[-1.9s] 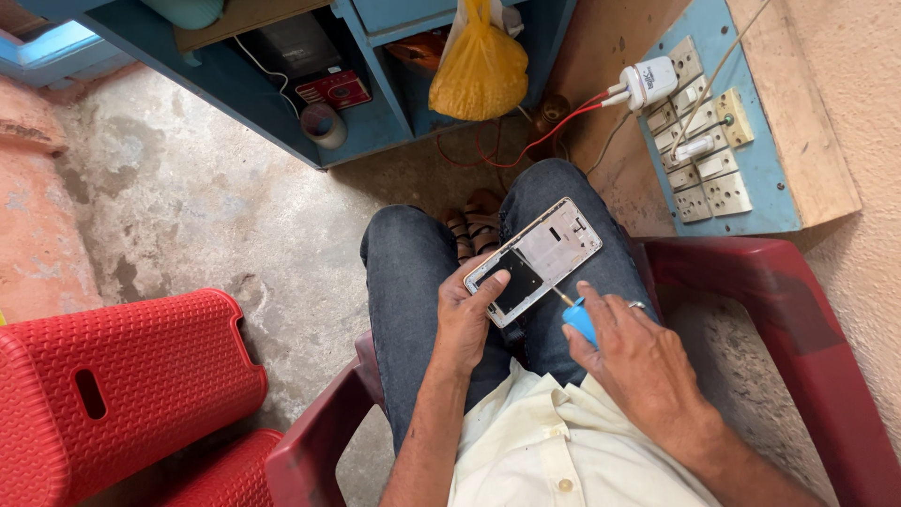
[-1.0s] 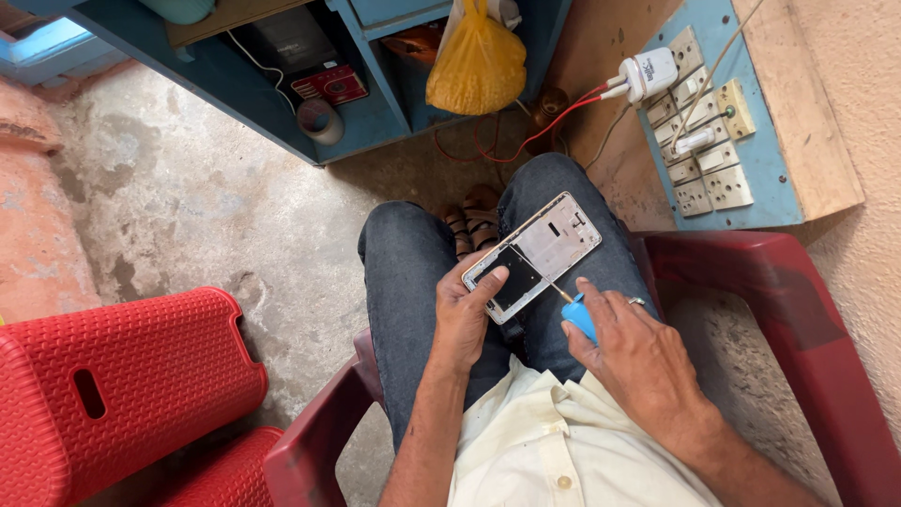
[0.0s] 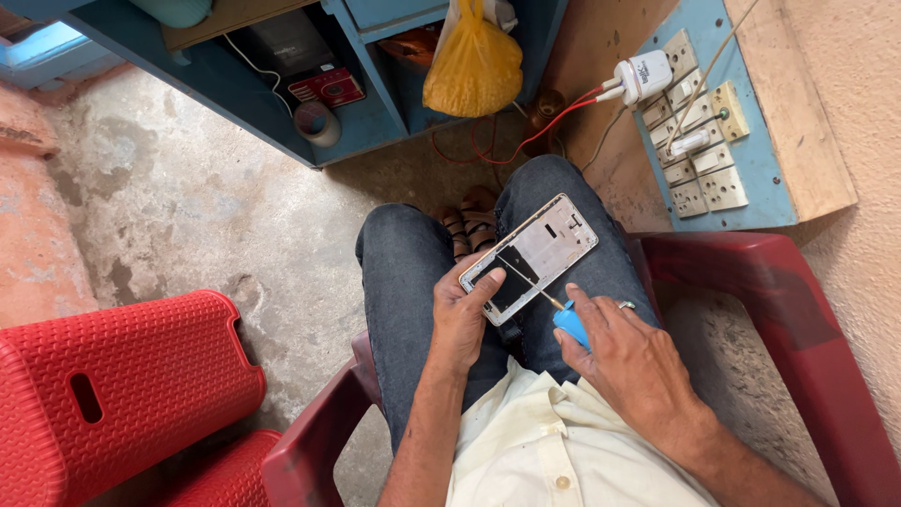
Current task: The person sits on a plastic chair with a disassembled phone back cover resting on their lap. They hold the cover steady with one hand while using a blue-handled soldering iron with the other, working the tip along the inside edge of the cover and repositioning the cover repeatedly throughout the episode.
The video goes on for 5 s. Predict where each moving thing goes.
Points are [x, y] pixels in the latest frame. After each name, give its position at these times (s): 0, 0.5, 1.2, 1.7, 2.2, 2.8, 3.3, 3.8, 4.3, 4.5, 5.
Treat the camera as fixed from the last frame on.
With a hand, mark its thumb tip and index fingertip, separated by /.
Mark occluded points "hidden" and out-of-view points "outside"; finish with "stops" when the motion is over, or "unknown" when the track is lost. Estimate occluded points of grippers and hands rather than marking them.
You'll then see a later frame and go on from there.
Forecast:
blue-handled soldering iron: [570, 324] [571, 321] [571, 320] [628, 276] [622, 275] [626, 271] stops
right hand: [562, 340]/[573, 285] [562, 337]/[579, 286] [562, 334]/[577, 284] [615, 284]/[635, 246] [608, 285]/[628, 243] [612, 281]/[634, 239] [614, 280]/[636, 238] [609, 285]/[633, 239] [614, 283]/[636, 239] [611, 283]/[633, 237] [609, 281]/[630, 234]

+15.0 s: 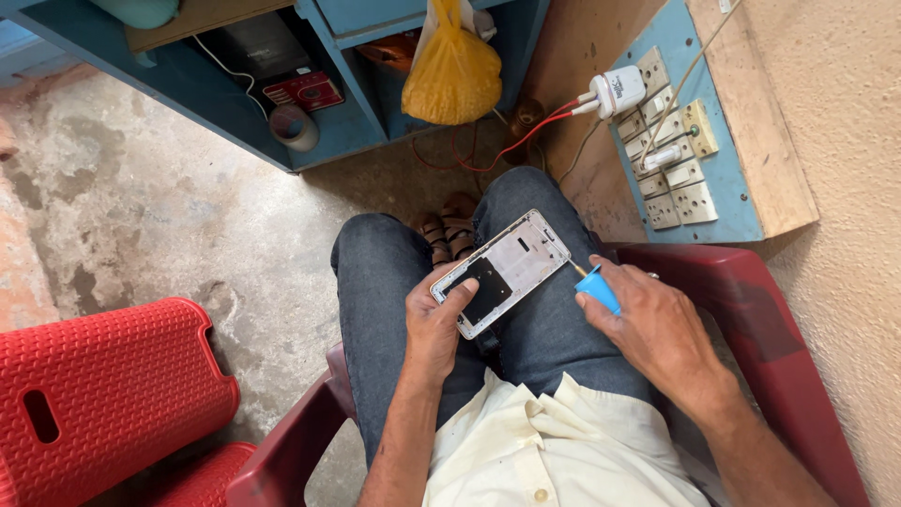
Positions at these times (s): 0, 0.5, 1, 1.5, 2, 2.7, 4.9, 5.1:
white phone cover with black patch: [500, 273] [500, 274] [500, 274] [500, 275] [500, 275] [499, 275] hidden [474, 259]
blue-handled soldering iron: [595, 289] [597, 287] [595, 287] [599, 287] [601, 288] [600, 290] [591, 292] [620, 308]
right hand: [584, 299]/[598, 258] [585, 295]/[605, 259] [583, 294]/[604, 260] [584, 297]/[603, 258] [587, 298]/[608, 261] [586, 299]/[608, 261] [582, 304]/[604, 258] [604, 321]/[621, 272]

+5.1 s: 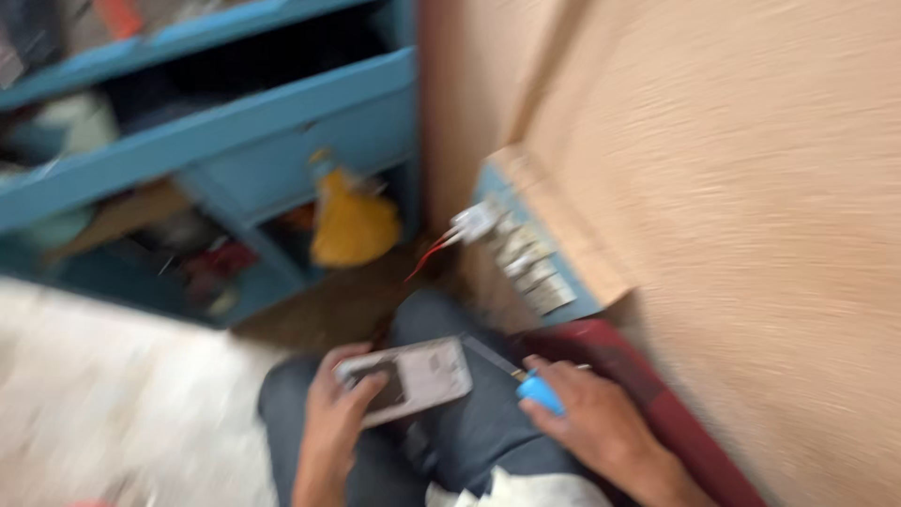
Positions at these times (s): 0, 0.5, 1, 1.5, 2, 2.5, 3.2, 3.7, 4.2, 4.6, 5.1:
white phone cover with black patch: [404, 380] [433, 399] stops
left hand: [378, 382]/[366, 355] [407, 411]/[390, 392] [410, 412]/[394, 395] [412, 414]/[398, 395] [413, 411]/[398, 393] stops
right hand: [529, 408]/[530, 358] [532, 412]/[540, 369] [530, 414]/[541, 373] [521, 407]/[534, 371] stops

